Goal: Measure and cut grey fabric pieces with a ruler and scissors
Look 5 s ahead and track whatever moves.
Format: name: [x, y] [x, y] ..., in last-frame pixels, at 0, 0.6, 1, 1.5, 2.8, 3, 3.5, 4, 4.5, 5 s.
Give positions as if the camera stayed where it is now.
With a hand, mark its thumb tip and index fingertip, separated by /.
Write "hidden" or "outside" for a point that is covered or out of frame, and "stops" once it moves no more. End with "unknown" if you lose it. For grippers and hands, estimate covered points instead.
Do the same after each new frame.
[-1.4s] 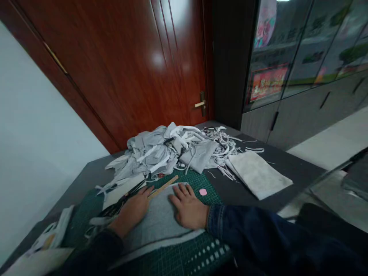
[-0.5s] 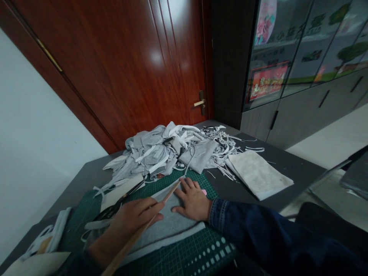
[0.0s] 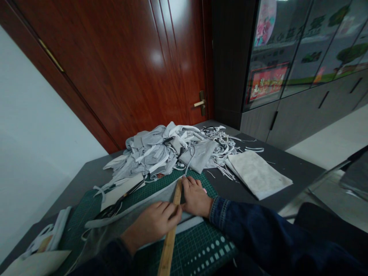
wooden ruler: [174, 216] [183, 214] [188, 216] [194, 213] [195, 211] stops
pink tailor's chalk: [205, 190] [205, 190] [205, 190] [205, 190] [205, 190] [205, 190] [205, 190] [205, 190] [205, 190] [194, 181]
left hand: [174, 214]/[180, 211] [180, 211]/[185, 204] [180, 205]/[187, 203] [184, 199]/[190, 197] [183, 215]/[182, 196] [183, 214]/[182, 195] [183, 217]/[186, 197] [183, 218]/[187, 197] [185, 214]/[188, 197] [192, 216]/[190, 195]
right hand: [178, 206]/[181, 180] [193, 217]/[191, 214] [203, 252]/[201, 251] [219, 265]/[222, 265] [200, 245]/[193, 228] [201, 244]/[196, 231] [206, 246]/[197, 230] [208, 246]/[196, 231] [211, 219]/[200, 216] [200, 189]/[201, 190]

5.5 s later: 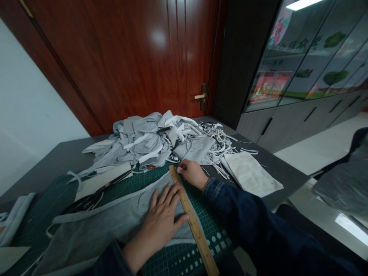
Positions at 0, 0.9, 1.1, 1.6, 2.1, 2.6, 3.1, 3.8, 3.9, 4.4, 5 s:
pink tailor's chalk: [180, 168] [179, 172] [180, 174] [183, 182] [188, 192] [186, 188] [193, 205] [202, 228] [203, 228] [209, 241] hidden
right hand: [180, 169]/[178, 169] [180, 170]/[179, 171] [181, 173]/[179, 174] [184, 181]/[182, 182] [190, 191]/[187, 193] [187, 186]/[186, 188] [195, 203]/[193, 205] [206, 225]/[203, 230] [206, 225]/[203, 230] [210, 231]/[207, 236] [197, 177]/[193, 176]

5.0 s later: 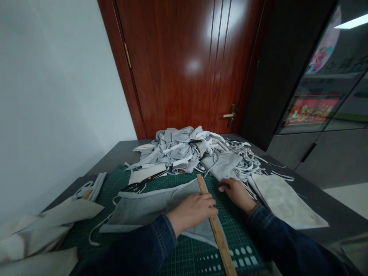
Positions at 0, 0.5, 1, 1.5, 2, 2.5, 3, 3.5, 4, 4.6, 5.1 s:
wooden ruler: [211, 213] [199, 190] [183, 172] [172, 159] stops
grey fabric piece with white trim: [163, 205] [172, 207] [168, 193] [167, 197] [176, 206] [178, 214] [176, 216] [174, 213] [177, 205] [176, 206] [174, 207]
left hand: [212, 213]/[212, 215] [196, 183]/[198, 184] unknown
right hand: [222, 187]/[218, 186] [219, 186]/[214, 185] [203, 191]/[192, 181] [197, 198]/[194, 200] [196, 218]/[191, 219] [210, 229]/[203, 232] [193, 211]/[186, 206] [182, 213]/[179, 194] [183, 212]/[185, 191] [201, 219]/[195, 220] [197, 228]/[187, 226]

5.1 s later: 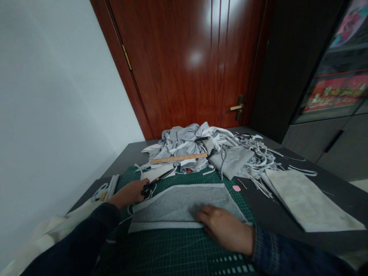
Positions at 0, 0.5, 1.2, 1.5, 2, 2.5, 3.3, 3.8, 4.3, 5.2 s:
black scissors: [155, 182] [149, 181] [137, 176] [166, 185] [189, 179] [189, 194] [193, 231] [199, 250] [207, 272] [218, 272]
grey fabric piece with white trim: [184, 205] [182, 205] [178, 204] [168, 191] [167, 189] [170, 190] [177, 190] [178, 191] [178, 193] [177, 197]
left hand: [142, 196]/[149, 187] [143, 190]/[146, 181] [136, 182]/[141, 178] [169, 199]/[169, 193] [199, 197]/[193, 183] [195, 212]/[189, 199] [188, 248]/[192, 246] unknown
right hand: [209, 227]/[199, 226] [203, 229]/[194, 225] [191, 221]/[182, 201] [171, 203]/[169, 185] [204, 196]/[196, 189] [204, 204]/[202, 179] [214, 232]/[209, 236] [217, 221]/[213, 220] [215, 222]/[213, 225] [218, 224]/[215, 228]

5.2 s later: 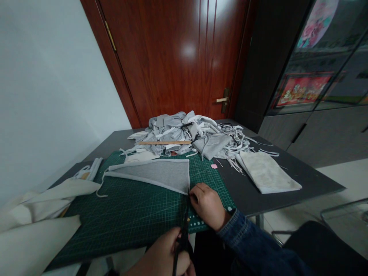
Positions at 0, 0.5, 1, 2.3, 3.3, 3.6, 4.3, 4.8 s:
black scissors: [186, 222] [187, 222] [186, 219] [186, 204] [187, 196] [186, 193] [185, 190] [186, 186]
left hand: [193, 255]/[189, 250] [201, 254]/[195, 249] [193, 253]/[191, 247] [185, 226]/[193, 224] [193, 219]/[191, 211] [192, 215]/[189, 207] [192, 210]/[192, 207] [191, 205]/[192, 201]

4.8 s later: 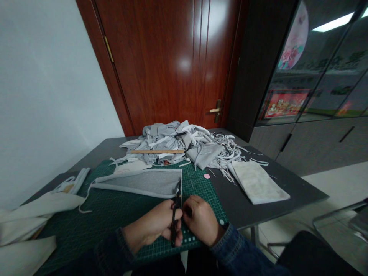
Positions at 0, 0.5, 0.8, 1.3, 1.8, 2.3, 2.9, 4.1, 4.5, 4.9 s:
black scissors: [178, 199] [178, 196] [178, 194] [178, 191] [178, 192] [176, 193] [169, 207] hidden [174, 203] [174, 204]
left hand: [183, 220]/[184, 215] [187, 213]/[183, 213] [186, 209]/[183, 211] [188, 206]/[183, 210] [185, 206]/[181, 205] [183, 208]/[178, 205] [167, 229]/[169, 225] unknown
right hand: [188, 212]/[184, 213] [188, 212]/[184, 214] [188, 213]/[184, 215] [187, 214]/[183, 215] [187, 208]/[184, 209] [179, 171]/[174, 173] [183, 178]/[181, 179] [186, 191]/[185, 195] [185, 192]/[186, 194] [189, 189]/[188, 192]

